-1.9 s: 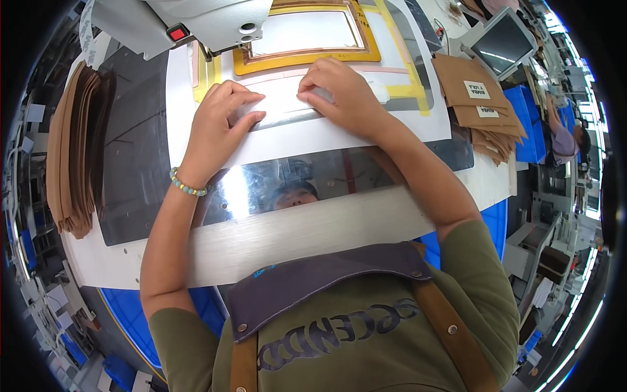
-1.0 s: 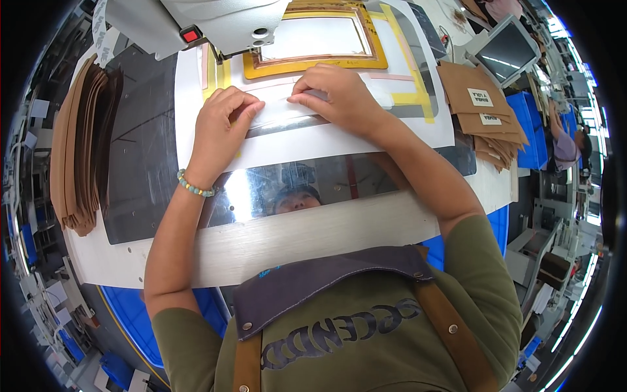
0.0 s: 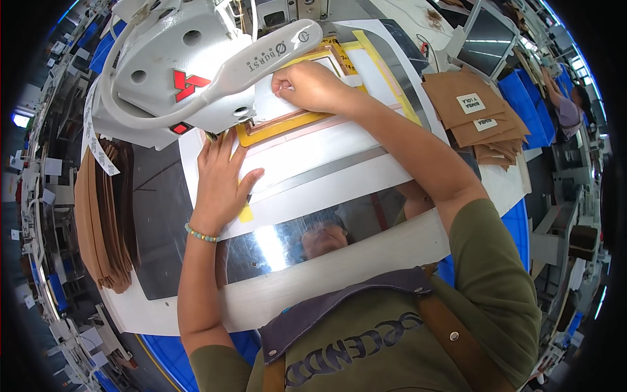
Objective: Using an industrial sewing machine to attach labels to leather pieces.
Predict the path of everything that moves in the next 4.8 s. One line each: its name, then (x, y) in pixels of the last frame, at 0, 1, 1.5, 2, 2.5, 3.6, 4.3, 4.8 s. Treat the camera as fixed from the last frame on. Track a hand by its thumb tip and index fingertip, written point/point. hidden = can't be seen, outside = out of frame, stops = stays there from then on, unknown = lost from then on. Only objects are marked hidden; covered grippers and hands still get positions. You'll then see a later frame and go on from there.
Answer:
large brown leather panel: hidden hidden hidden hidden hidden (86, 218) (104, 204) (161, 206)
thin white tape strip: (348, 80) (308, 100) (305, 99) (306, 99) (302, 103) hidden hidden hidden
left hand: (260, 170)/(244, 139) (250, 163)/(239, 138) (253, 160)/(239, 136) (252, 160)/(239, 133) (252, 161)/(239, 134) (91, 200)/(88, 196) (123, 223)/(122, 220) (165, 276)/(159, 266)
right hand: (280, 90)/(279, 90) (335, 84)/(335, 85) (346, 92)/(344, 93) (345, 92)/(343, 93) (344, 90)/(344, 94) (338, 75)/(324, 73) (330, 89)/(317, 89) (242, 199)/(230, 196)

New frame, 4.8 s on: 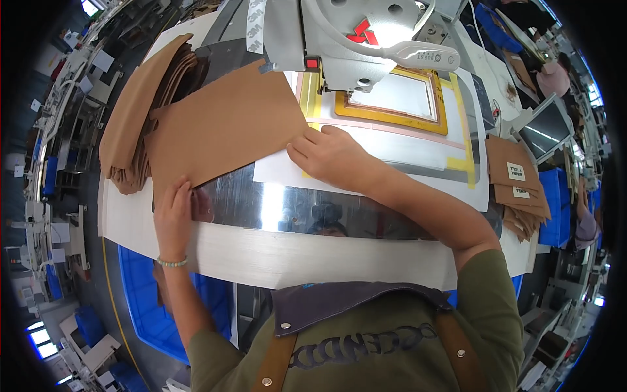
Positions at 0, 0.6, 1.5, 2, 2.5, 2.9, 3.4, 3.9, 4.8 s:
large brown leather panel: (225, 125) (290, 102) (398, 98) (394, 96) (392, 96) (396, 97) (388, 96) (398, 99) (392, 94)
small brown piece with white label: (512, 167) (512, 167) (512, 167) (512, 167) (512, 167) (512, 167) (512, 167) (513, 159) (382, 97)
left hand: (185, 195)/(186, 183) (200, 154)/(205, 140) (302, 134)/(312, 109) (301, 131)/(309, 103) (305, 135)/(314, 108) (294, 135)/(306, 111) (292, 133)/(302, 107) (295, 132)/(306, 100) (328, 104)/(343, 90)
right hand: (308, 157)/(300, 149) (376, 136)/(377, 135) (451, 158)/(458, 137) (455, 158)/(457, 136) (461, 156)/(463, 133) (447, 159)/(451, 137) (466, 152)/(469, 136) (517, 154)/(522, 156) (379, 99)/(372, 92)

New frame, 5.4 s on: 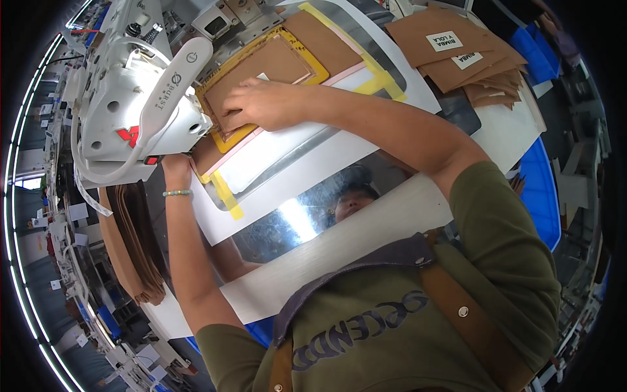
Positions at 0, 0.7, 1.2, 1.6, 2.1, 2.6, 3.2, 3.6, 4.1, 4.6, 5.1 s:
large brown leather panel: (265, 83) (264, 80) (258, 84) (261, 80) (260, 76) (261, 85) (274, 117) (273, 127) stops
small brown piece with white label: (259, 83) (256, 83) (256, 82) (258, 80) (255, 77) (259, 83) (268, 116) (272, 126) (276, 127) stops
sewing template with yellow frame: (284, 116) (284, 116) (284, 116) (284, 116) (284, 116) (278, 117) (291, 152) (295, 166) (301, 162) stops
left hand: (184, 140)/(180, 126) (211, 121)/(208, 106) (201, 136)/(202, 113) (209, 132)/(201, 116) (210, 132)/(202, 115) (211, 127)/(203, 111) (199, 151)/(198, 140) (214, 184)/(217, 170) (248, 162)/(242, 139) (265, 155)/(249, 129) (263, 156)/(250, 128)
right hand: (249, 120)/(230, 130) (246, 121)/(225, 133) (249, 120)/(228, 131) (246, 117)/(224, 126) (245, 115)/(224, 126) (247, 121)/(231, 128) (242, 122)/(228, 125) (256, 128)/(242, 129) (331, 97)/(306, 86) (336, 92)/(308, 79) (330, 91)/(312, 86)

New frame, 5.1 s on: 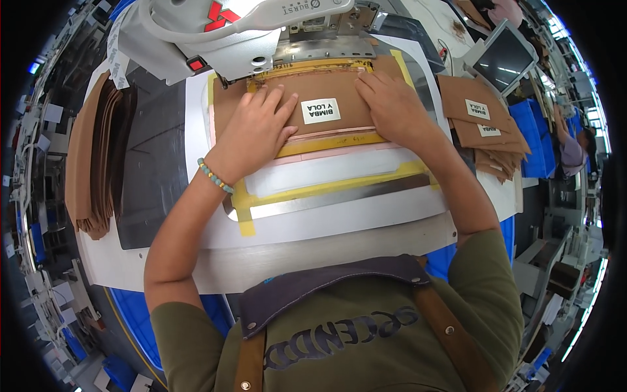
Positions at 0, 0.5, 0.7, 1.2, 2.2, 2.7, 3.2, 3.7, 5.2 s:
large brown leather panel: (315, 108) (315, 108) (311, 107) (279, 112) (231, 124) (228, 121) (228, 124) (228, 117) (227, 84)
small brown piece with white label: (319, 107) (317, 107) (312, 107) (280, 111) (224, 124) (225, 123) (222, 123) (220, 117) (218, 85)
sewing template with yellow frame: (321, 150) (320, 151) (314, 151) (284, 155) (237, 166) (237, 163) (237, 163) (237, 156) (232, 111)
left hand: (291, 127)/(294, 96) (292, 127)/(292, 96) (291, 126)/(288, 97) (292, 126)/(293, 101) (265, 118)/(269, 97) (225, 138)/(234, 117) (251, 163)/(263, 138) (252, 160)/(266, 130) (173, 111)/(175, 94)
right hand: (375, 102)/(364, 91) (373, 102)/(360, 88) (368, 103)/(355, 87) (340, 103)/(323, 88) (295, 115)/(285, 100) (309, 120)/(294, 108) (295, 130)/(273, 122) (322, 111)/(306, 99) (333, 95)/(323, 88)

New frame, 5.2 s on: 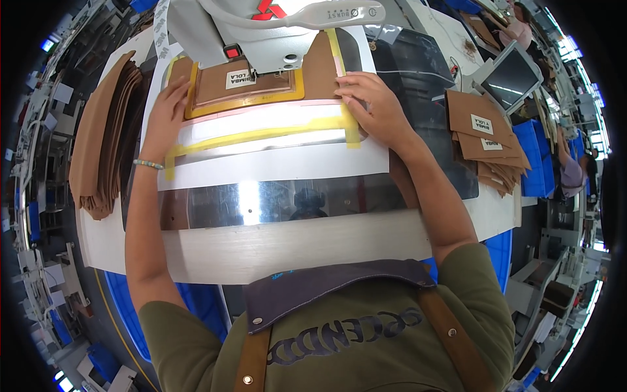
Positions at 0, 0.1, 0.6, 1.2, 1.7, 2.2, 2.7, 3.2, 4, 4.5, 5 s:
large brown leather panel: (250, 78) (250, 79) (260, 74) (333, 68) (336, 69) (255, 80) (182, 212) (160, 254) (162, 288) stops
small brown piece with white label: (241, 78) (241, 78) (241, 78) (241, 78) (241, 78) (247, 87) (179, 227) (160, 264) (170, 295) (166, 311) hidden
sewing template with yellow frame: (251, 106) (252, 106) (261, 102) (333, 96) stops
left hand: (193, 99)/(196, 83) (173, 105)/(174, 90) (183, 105)/(181, 85) (248, 85)/(241, 67) (257, 83)/(255, 74) (178, 106)/(182, 113) (146, 287)/(127, 270) (129, 311)/(115, 304) (180, 294)/(155, 286) (124, 311)/(101, 286) outside
right hand: (350, 100)/(341, 93) (350, 99)/(341, 92) (379, 82)/(372, 73) (441, 116)/(437, 107) (328, 145)/(315, 135) (338, 152)/(324, 144) (346, 147)/(327, 136) (350, 142)/(329, 131) (347, 143)/(327, 131) (338, 144)/(321, 134) (356, 123)/(348, 115)

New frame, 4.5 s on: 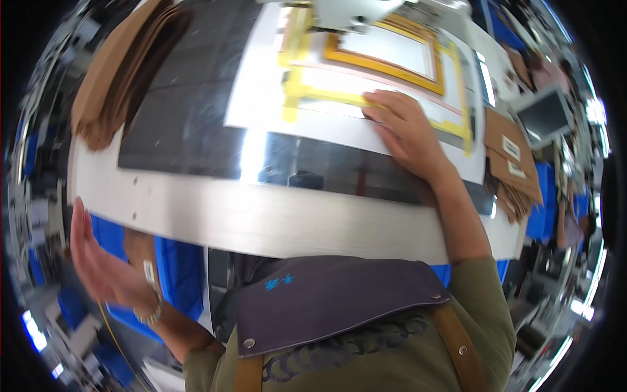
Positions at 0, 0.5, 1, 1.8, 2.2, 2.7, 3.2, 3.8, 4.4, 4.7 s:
thin white tape strip: hidden hidden hidden hidden (356, 89) (350, 90) (347, 82) (382, 61) (358, 52) (354, 55)
left hand: (98, 260)/(78, 225) outside (402, 167)/(422, 156) (331, 101)/(331, 77) (328, 94)/(329, 80) (328, 90)/(326, 90) (331, 86)/(326, 78) (334, 92)/(327, 57) unknown
right hand: (382, 127)/(368, 110) (406, 110)/(401, 100) (432, 108)/(431, 93) (415, 103)/(416, 84) (381, 108)/(374, 86) (365, 99)/(366, 80) (360, 87)/(363, 85) (384, 59)/(383, 60) (361, 54)/(361, 52) (357, 57)/(357, 54)

